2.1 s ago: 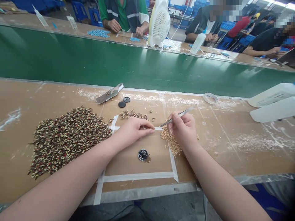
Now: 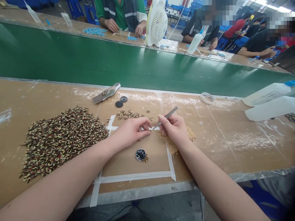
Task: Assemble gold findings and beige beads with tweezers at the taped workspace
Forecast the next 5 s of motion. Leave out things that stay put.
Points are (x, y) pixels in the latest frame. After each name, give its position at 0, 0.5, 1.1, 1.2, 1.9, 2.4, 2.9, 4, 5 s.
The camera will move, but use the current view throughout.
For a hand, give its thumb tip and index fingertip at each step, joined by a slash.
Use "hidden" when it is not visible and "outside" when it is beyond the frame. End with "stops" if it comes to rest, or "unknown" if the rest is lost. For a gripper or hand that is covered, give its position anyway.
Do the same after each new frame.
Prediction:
metal tweezers: (165, 118) (163, 119) (165, 118) (166, 117) (171, 115) (169, 114) (174, 110) (168, 120) (165, 112)
small gold finding: (151, 130) (150, 130) (151, 128) (151, 128) (148, 124) hidden hidden hidden hidden
left hand: (150, 133)/(150, 130) (151, 132)/(150, 129) (151, 130)/(148, 125) (150, 130)/(147, 126) (147, 127)/(145, 124) (131, 118)/(130, 118) (133, 122)/(132, 123) (155, 129)/(151, 138) (144, 114)/(146, 118)
right hand: (159, 116)/(161, 125) (156, 117)/(159, 126) (159, 115)/(159, 123) (159, 115)/(159, 122) (163, 113)/(162, 120) (162, 112)/(161, 117) (169, 110)/(167, 115) (162, 121)/(159, 129) (159, 110)/(156, 111)

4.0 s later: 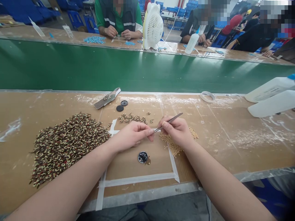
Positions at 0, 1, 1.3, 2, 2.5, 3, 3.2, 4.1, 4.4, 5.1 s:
metal tweezers: (168, 122) (165, 114) (162, 118) (163, 114) (159, 116) (146, 137) (146, 137) (145, 140) (150, 133) (160, 113)
left hand: (156, 131)/(153, 141) (144, 117)/(147, 120) (145, 117)/(149, 122) (146, 118)/(150, 123) (124, 118)/(120, 122) (113, 126)/(111, 126) (131, 123)/(128, 122) (148, 122)/(145, 123) (147, 122)/(145, 122) (149, 128)/(147, 122)
right hand: (162, 123)/(160, 131) (158, 113)/(155, 113) (155, 118)/(152, 119) (157, 112)/(155, 119) (154, 112)/(155, 125) (140, 144)/(149, 150) (139, 147)/(146, 152) (138, 149)/(149, 152) (143, 136)/(150, 144) (154, 110)/(158, 123)

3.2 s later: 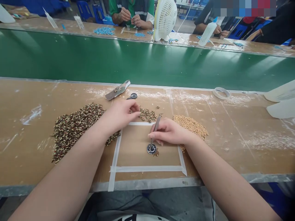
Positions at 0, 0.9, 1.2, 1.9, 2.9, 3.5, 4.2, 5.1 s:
metal tweezers: (156, 129) (154, 132) (161, 125) (171, 106) (169, 107) (169, 107) (168, 107) (174, 104)
small gold finding: hidden (157, 117) (157, 117) (157, 118) (156, 118) (156, 118) (155, 119) (136, 108)
left hand: (141, 114)/(138, 114) (158, 115)/(154, 115) (157, 115)/(154, 114) (158, 120)/(156, 115) (157, 120)/(155, 116) (158, 120)/(154, 117) (158, 121)/(154, 117) (137, 109)/(134, 110)
right hand: (149, 138)/(156, 143) (148, 139)/(158, 144) (154, 127)/(160, 135) (165, 103)/(167, 116) (163, 104)/(165, 114) (161, 105)/(163, 113) (160, 106)/(163, 113) (167, 101)/(165, 109)

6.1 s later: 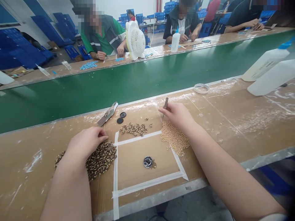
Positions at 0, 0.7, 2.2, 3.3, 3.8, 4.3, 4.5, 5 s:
metal tweezers: (165, 109) (164, 111) (155, 117) (152, 129) (146, 147) (145, 150) (146, 147) (156, 117)
left hand: (107, 137)/(104, 139) (134, 125)/(133, 125) (143, 127)/(145, 134) (142, 125)/(144, 132) (145, 129)/(145, 129) (146, 130)/(145, 128) (146, 130)/(146, 130) (148, 132)/(146, 131)
right hand: (160, 110)/(164, 113) (159, 112)/(163, 116) (148, 118)/(149, 120) (145, 135)/(147, 137) (142, 160)/(146, 158) (141, 162)/(146, 160) (142, 158)/(146, 156) (148, 116)/(151, 120)

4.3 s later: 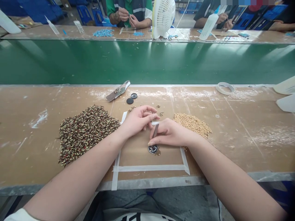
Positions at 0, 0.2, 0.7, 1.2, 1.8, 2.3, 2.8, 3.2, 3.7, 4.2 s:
metal tweezers: (154, 135) (156, 133) (174, 104) (171, 105) (169, 106) (169, 107) (169, 106) (172, 103) (183, 97) (178, 103)
small gold finding: hidden hidden (157, 117) (156, 117) (156, 118) (156, 118) (156, 118) (156, 117) (144, 114) hidden
left hand: (158, 115)/(157, 114) (159, 116)/(156, 116) (160, 119)/(156, 117) (160, 120)/(155, 117) (158, 120)/(154, 116) (157, 120)/(153, 116) (157, 119)/(151, 116) (159, 119)/(153, 116) (144, 115)/(142, 114) (147, 111)/(145, 111)
right hand: (149, 145)/(153, 145) (151, 142)/(154, 141) (166, 101)/(166, 106) (163, 104)/(164, 108) (162, 105)/(162, 110) (160, 106)/(161, 110) (159, 107)/(160, 111) (164, 103)/(164, 108) (174, 98)/(175, 102) (173, 105)/(177, 110)

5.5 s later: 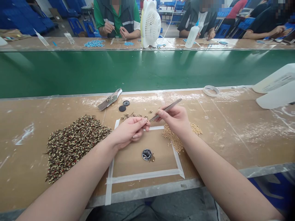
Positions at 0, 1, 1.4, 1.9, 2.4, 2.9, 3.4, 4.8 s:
metal tweezers: (165, 110) (162, 115) (162, 115) (162, 115) (156, 120) (152, 130) (148, 137) (158, 122)
left hand: (150, 120)/(148, 127) (149, 119)/(148, 127) (149, 119)/(148, 127) (150, 120)/(150, 128) (108, 116)/(106, 118) (114, 136)/(110, 136) (118, 134)/(114, 135) (148, 129)/(147, 128)
right hand: (156, 111)/(157, 115) (151, 117)/(152, 120) (152, 117)/(153, 120) (153, 118)/(153, 119) (148, 124)/(149, 127) (144, 139)/(148, 141) (142, 148)/(146, 148) (150, 127)/(153, 131)

